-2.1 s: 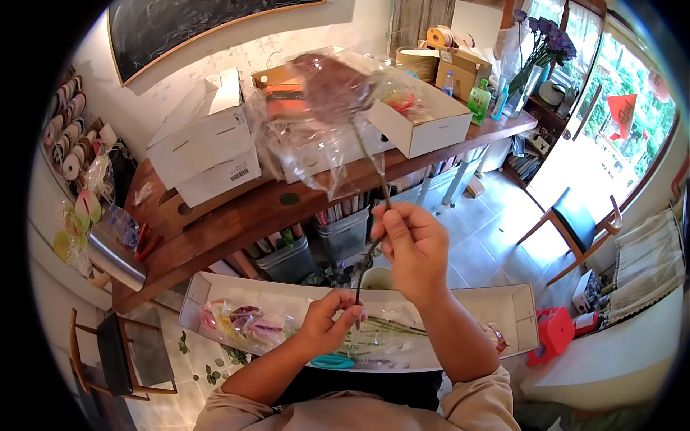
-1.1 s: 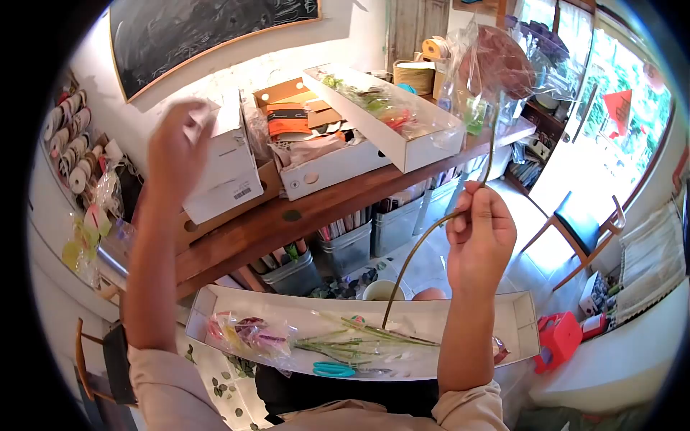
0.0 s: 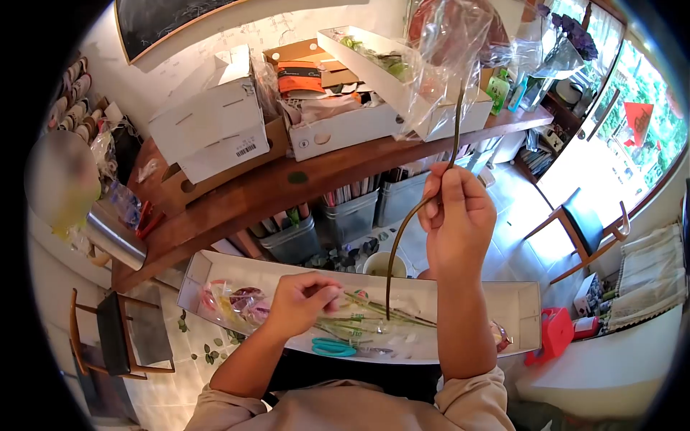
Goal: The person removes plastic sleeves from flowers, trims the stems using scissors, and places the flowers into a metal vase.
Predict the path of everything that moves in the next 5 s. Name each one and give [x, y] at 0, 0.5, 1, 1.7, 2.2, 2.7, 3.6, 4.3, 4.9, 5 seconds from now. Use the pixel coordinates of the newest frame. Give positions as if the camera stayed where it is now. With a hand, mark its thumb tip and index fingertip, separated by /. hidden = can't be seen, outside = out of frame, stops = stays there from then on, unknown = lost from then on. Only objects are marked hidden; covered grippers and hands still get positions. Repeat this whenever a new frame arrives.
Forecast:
dark red anthurium in plastic sleeve: [460, 32] [446, 39] [114, 247] hidden hidden hidden hidden [55, 175] hidden hidden
left hand: [331, 288]/[336, 289] [311, 320]/[307, 333] [217, 303]/[191, 265] unknown
right hand: [452, 171]/[431, 168] [441, 173]/[427, 167] [232, 305]/[226, 297] [322, 308]/[310, 289] [357, 304]/[350, 285] [353, 307]/[346, 291] [349, 310]/[343, 296] stops

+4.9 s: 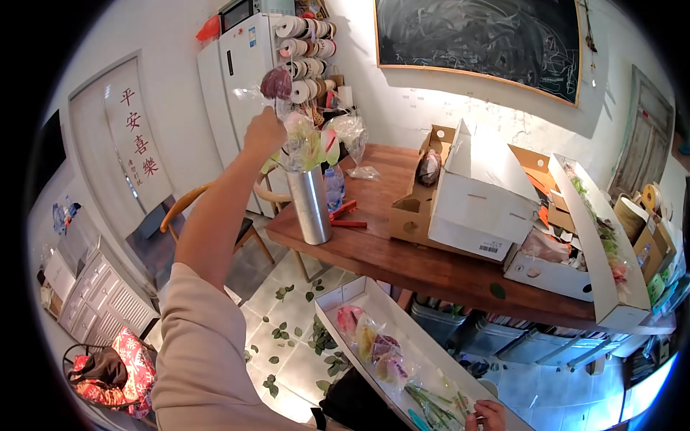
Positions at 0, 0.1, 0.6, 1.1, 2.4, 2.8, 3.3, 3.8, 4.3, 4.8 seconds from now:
dark red anthurium in plastic sleeve: [276, 84] [271, 72] [279, 89] [279, 93] [302, 110] [308, 115] [304, 119] [307, 123] [307, 123] hidden
left hand: [275, 120]/[270, 118] [270, 108]/[263, 106] [280, 128]/[275, 127] [281, 133]/[277, 134] [296, 141]/[288, 136] [301, 151]/[293, 148] [298, 150]/[292, 147] [355, 308]/[362, 291] [409, 417]/[426, 416] outside
right hand: [471, 415]/[476, 406] [472, 415]/[477, 407] [468, 413]/[471, 404] [465, 417]/[468, 407] [459, 416]/[464, 407] [458, 417]/[462, 409] [458, 419]/[462, 409] [454, 411]/[462, 400] [432, 415]/[426, 410] [464, 390]/[452, 397]

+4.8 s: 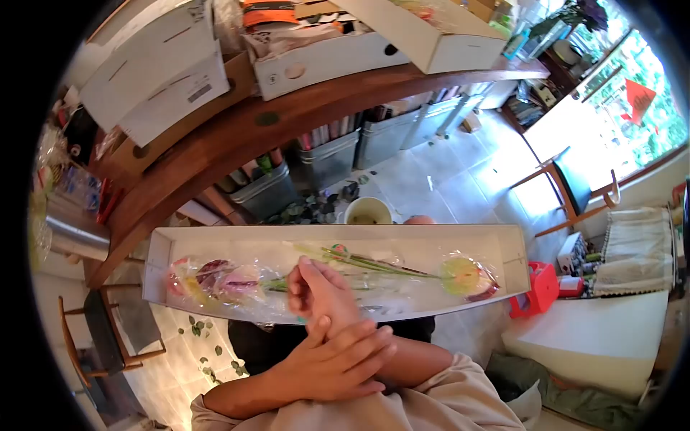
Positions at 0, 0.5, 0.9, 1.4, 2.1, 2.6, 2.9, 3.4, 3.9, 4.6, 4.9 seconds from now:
left hand: [382, 375]/[383, 351] [371, 350]/[389, 332] [370, 366]/[385, 343] [367, 381]/[389, 369] [367, 301]/[373, 272] [370, 302]/[378, 273] [370, 303]/[379, 272] [367, 299]/[377, 265] [365, 290]/[376, 260] [360, 273]/[363, 263] [340, 264]/[340, 258]
right hand: [300, 262]/[296, 281] [302, 320]/[312, 315] [293, 343]/[300, 342] [275, 321]/[269, 305] [396, 280]/[398, 275] [410, 256]/[414, 255] [418, 248]/[420, 250] [420, 251]/[422, 253] [400, 305]/[400, 301] [399, 292]/[399, 287] [413, 278]/[416, 273]

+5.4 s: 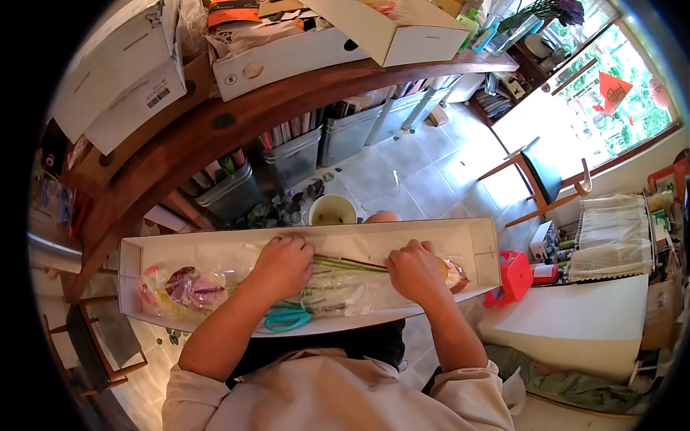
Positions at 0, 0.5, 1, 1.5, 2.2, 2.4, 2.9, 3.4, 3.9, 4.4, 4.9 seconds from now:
peach and green anthurium bunch in plastic sleeves: [444, 272] [444, 272] [444, 272] [442, 278] [459, 273] [460, 270] [471, 271] [476, 259] [456, 271] [457, 273] [488, 232]
small white paper strip: hidden hidden [376, 259] [376, 259] [395, 258] [399, 258] [405, 257] [397, 247] [402, 243] [396, 249] [371, 209]
left hand: [308, 268]/[306, 257] [324, 275]/[322, 245] [332, 273]/[323, 245] [341, 275]/[334, 249] [380, 269]/[385, 267] [384, 264]/[389, 260] [400, 264]/[403, 250] [395, 256]/[396, 253] [404, 254]/[396, 246] [399, 248]/[393, 244] [384, 211]/[374, 214]
right hand: [389, 271]/[397, 266] [378, 256]/[385, 256] [389, 253]/[394, 252] [393, 271]/[395, 269] [411, 280]/[413, 273] [411, 279]/[413, 271] [415, 280]/[418, 272] [416, 270]/[421, 260] [419, 238]/[421, 237] [413, 238]/[416, 234] [476, 195]/[451, 204]

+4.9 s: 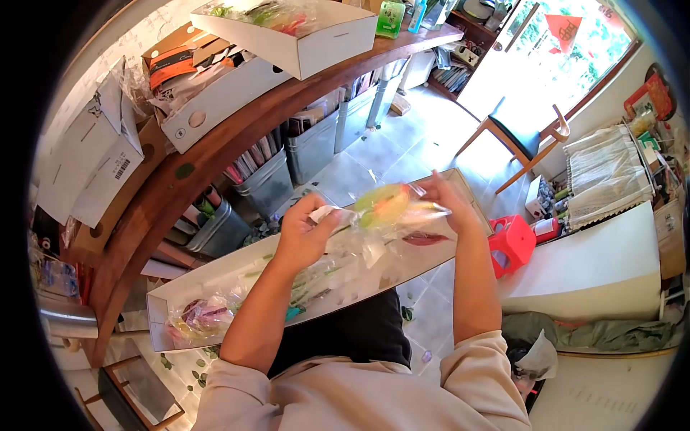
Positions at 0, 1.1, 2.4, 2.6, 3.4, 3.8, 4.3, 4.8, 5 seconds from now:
peach and green anthurium bunch in plastic sleeves: [388, 208] [385, 198] [399, 205] [402, 205] [410, 195] [408, 198] [405, 194] [391, 196] [373, 193]
small white paper strip: [323, 214] [324, 204] [354, 198] [354, 199] [342, 185] [342, 195] [347, 192] [337, 203] [324, 204]
left hand: [335, 213]/[327, 219] [336, 204]/[325, 202] [343, 242]/[341, 235] [347, 241]/[343, 234] [338, 229]/[333, 225] [331, 230]/[326, 223] [364, 248]/[369, 238] [339, 229]/[337, 228] [311, 211]/[306, 213]
right hand: [433, 171]/[414, 187] [336, 272]/[339, 254] [369, 242]/[367, 234] [365, 249]/[364, 240] [391, 253]/[397, 240] [398, 249]/[399, 246] [383, 254]/[392, 251] [395, 246]/[395, 247] [406, 249]/[408, 246]

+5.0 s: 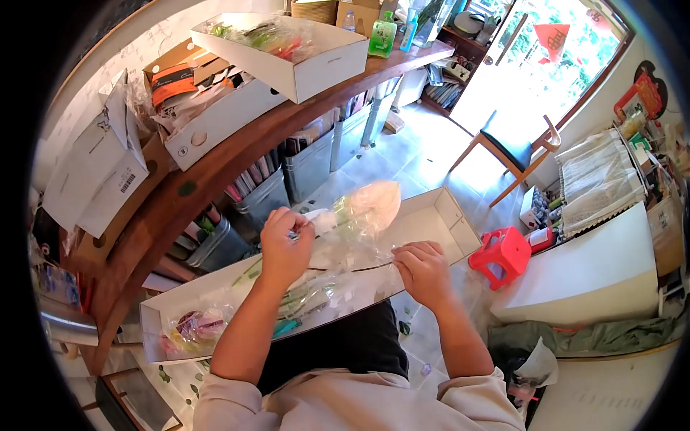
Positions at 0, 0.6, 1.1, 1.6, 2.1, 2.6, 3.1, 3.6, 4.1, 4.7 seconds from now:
peach and green anthurium bunch in plastic sleeves: [367, 210] [380, 218] [381, 228] [382, 225] [392, 237] [403, 244] [431, 262] [405, 165] [357, 178] [299, 229]
small white paper strip: [320, 221] [318, 233] [313, 245] [318, 239] [325, 252] [338, 260] [382, 254] [386, 246] [359, 253] [308, 288]
left hand: [309, 228]/[304, 230] [308, 235]/[316, 232] [310, 239]/[320, 239] [309, 235]/[319, 239] [320, 268]/[323, 245] [334, 274]/[327, 254] [336, 263]/[333, 259] [334, 244]/[327, 251] [307, 269]/[306, 283] [272, 302]/[272, 300]
right hand: [399, 262]/[400, 260] [357, 250]/[365, 245] [345, 253]/[350, 250] [347, 266]/[350, 259] [345, 265]/[348, 263] [352, 267]/[349, 277] [368, 273]/[367, 244] [356, 244]/[361, 234] [338, 246]/[331, 236] [290, 292]/[285, 285]

